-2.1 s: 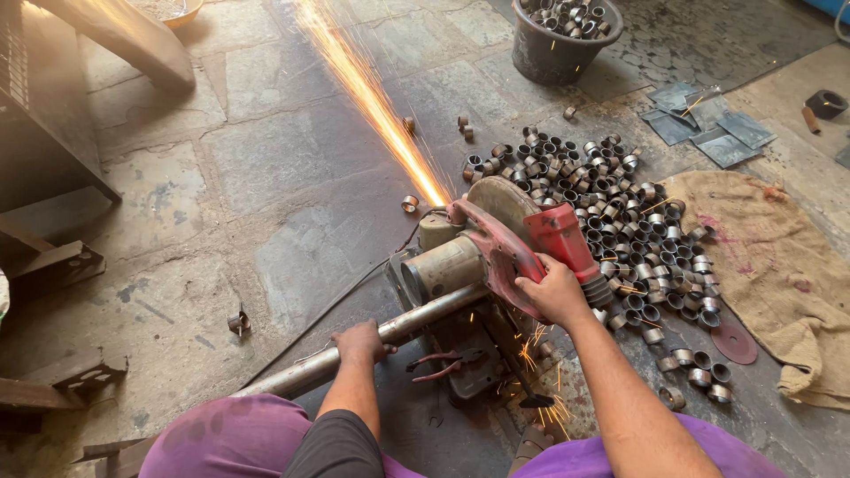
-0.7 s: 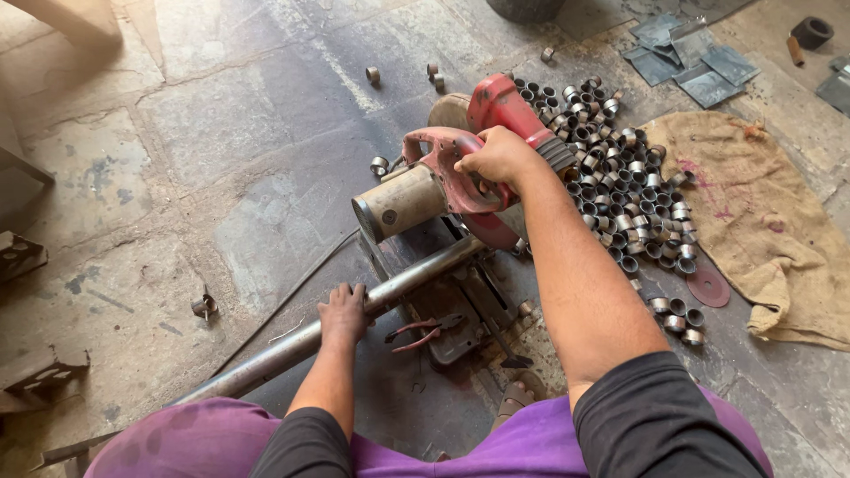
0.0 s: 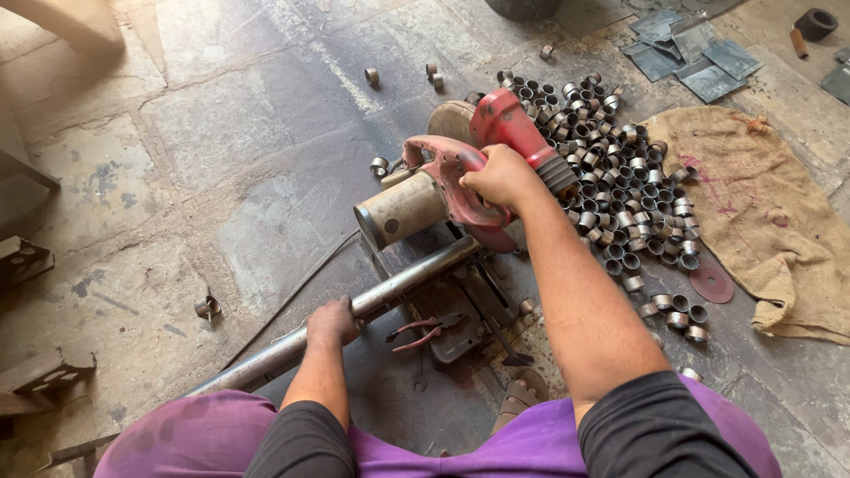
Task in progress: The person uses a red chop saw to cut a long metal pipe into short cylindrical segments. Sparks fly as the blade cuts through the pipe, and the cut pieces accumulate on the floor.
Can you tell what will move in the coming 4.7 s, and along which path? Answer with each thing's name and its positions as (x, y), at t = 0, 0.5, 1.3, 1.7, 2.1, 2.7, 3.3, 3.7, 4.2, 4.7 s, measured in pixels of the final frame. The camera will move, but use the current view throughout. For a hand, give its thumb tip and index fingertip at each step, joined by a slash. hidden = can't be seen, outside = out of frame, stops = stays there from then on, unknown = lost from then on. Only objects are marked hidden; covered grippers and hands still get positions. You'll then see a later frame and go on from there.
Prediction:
red chop saw: (458, 182) (462, 182) (464, 185) (466, 188) (468, 191) (472, 197) (474, 203) (477, 208) stops
right hand: (464, 183)/(470, 176) (471, 190)/(477, 177) (473, 195)/(479, 176) (476, 199)/(486, 178) (479, 206)/(489, 183) (482, 215)/(493, 192) (488, 224)/(497, 200) (489, 231)/(497, 206) (493, 237)/(501, 212) (494, 240)/(501, 216)

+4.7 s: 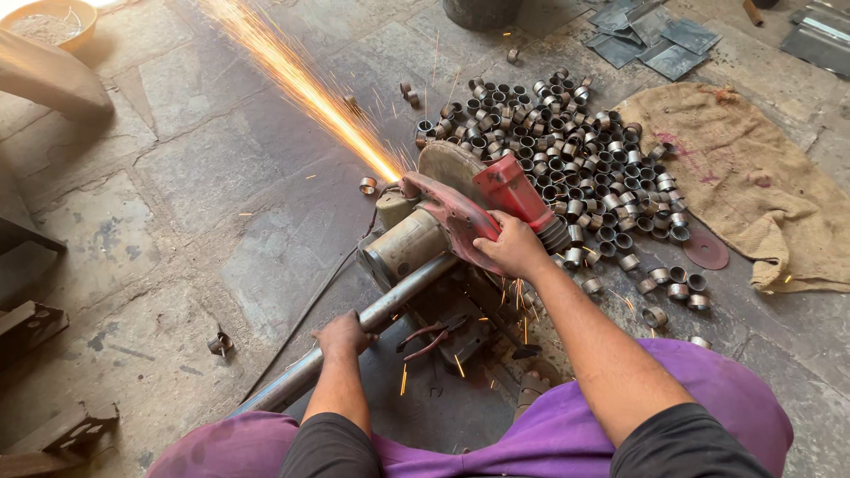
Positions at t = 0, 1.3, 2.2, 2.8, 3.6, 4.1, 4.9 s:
red chop saw: (460, 220) (431, 186) (435, 196) (439, 197) (445, 203) (445, 205) (449, 210)
right hand: (476, 243)/(480, 220) (431, 177)/(438, 165) (443, 202)/(450, 188) (449, 206)/(456, 188) (458, 214)/(466, 196) (459, 219)/(466, 200) (463, 226)/(468, 206)

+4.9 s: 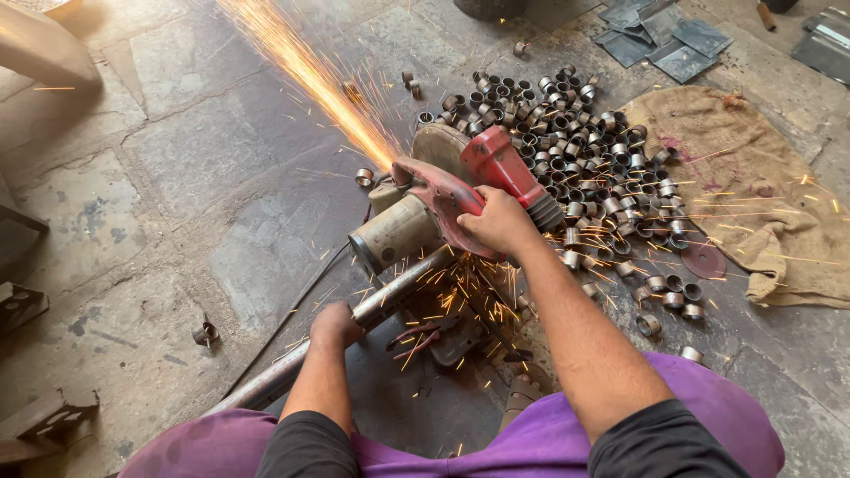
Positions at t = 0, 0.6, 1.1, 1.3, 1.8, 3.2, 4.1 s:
red chop saw: (448, 203) (452, 207) (456, 211) (457, 213) (458, 215) (425, 173) (435, 188)
left hand: (362, 337)/(349, 322) (364, 334)/(350, 320) (365, 333)/(352, 318) (365, 333)/(352, 316) (367, 334)/(351, 310) (359, 328)/(350, 305) (366, 337)/(349, 313)
right hand: (461, 220)/(468, 200) (466, 228)/(472, 206) (469, 235)/(475, 211) (470, 238)/(478, 214) (472, 241)/(481, 216) (427, 164)/(434, 153) (446, 192)/(452, 175)

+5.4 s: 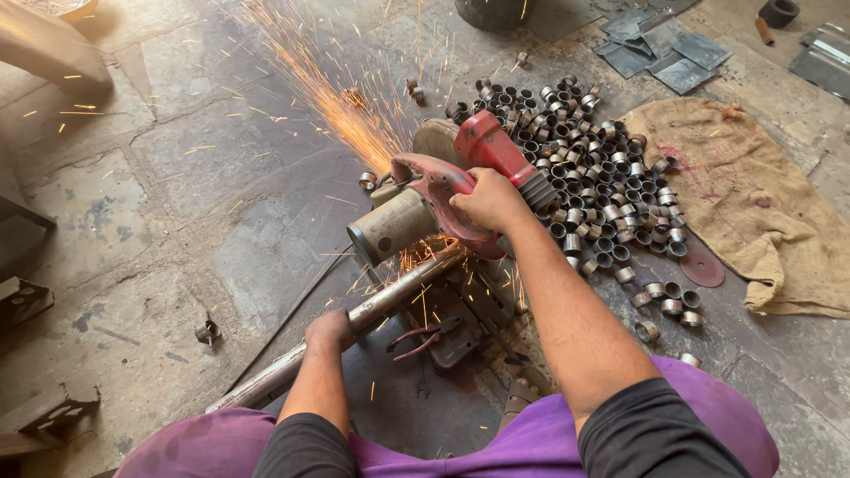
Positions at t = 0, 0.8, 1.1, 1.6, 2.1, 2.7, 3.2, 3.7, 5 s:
red chop saw: (445, 195) (449, 198) (451, 199) (453, 201) (456, 208) (455, 209) (455, 210) (457, 212) (432, 177)
left hand: (347, 337)/(345, 321) (346, 332)/(345, 321) (344, 332)/(344, 319) (345, 328)/(344, 316) (350, 328)/(347, 312) (350, 333)/(346, 310) (354, 335)/(346, 310) (355, 337)/(348, 310) (365, 343)/(350, 308)
right hand: (455, 203)/(460, 186) (459, 209)/(468, 192) (463, 213)/(470, 196) (466, 219)/(470, 199) (468, 227)/(476, 203) (471, 233)/(480, 207) (471, 235)/(482, 210) (474, 238)/(485, 213) (433, 171)/(440, 159)

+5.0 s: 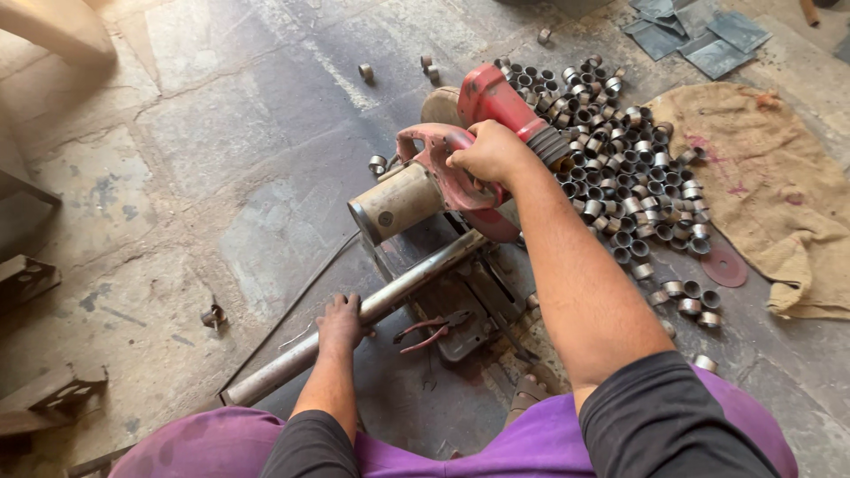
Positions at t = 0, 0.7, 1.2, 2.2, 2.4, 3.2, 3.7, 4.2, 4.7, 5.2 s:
red chop saw: (449, 170) (457, 182) (457, 184) (462, 184) (464, 183) (468, 189) (471, 193) (474, 197) (475, 203) (477, 206)
left hand: (371, 337)/(357, 300) (373, 335)/(357, 303) (367, 330)/(356, 298) (352, 328)/(348, 312) stops
right hand: (451, 164)/(458, 151) (465, 185)/(474, 169) (467, 189)/(474, 173) (471, 192)/(478, 177) (473, 192)/(482, 177) (478, 203)/(488, 187) (483, 209)/(492, 192) (486, 218)/(496, 197) (489, 226)/(500, 202) (492, 234)/(505, 208)

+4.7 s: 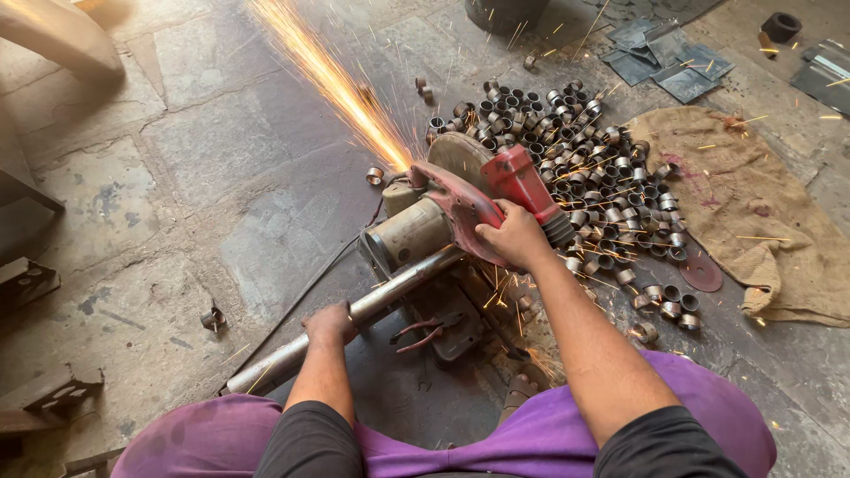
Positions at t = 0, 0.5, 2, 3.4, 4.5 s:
red chop saw: (465, 207) (467, 211) (454, 178) (451, 185) (455, 187)
right hand: (478, 228)/(488, 207) (481, 236)/(492, 212) (455, 175)/(461, 166) (456, 188)/(464, 177) (462, 193)/(470, 181)

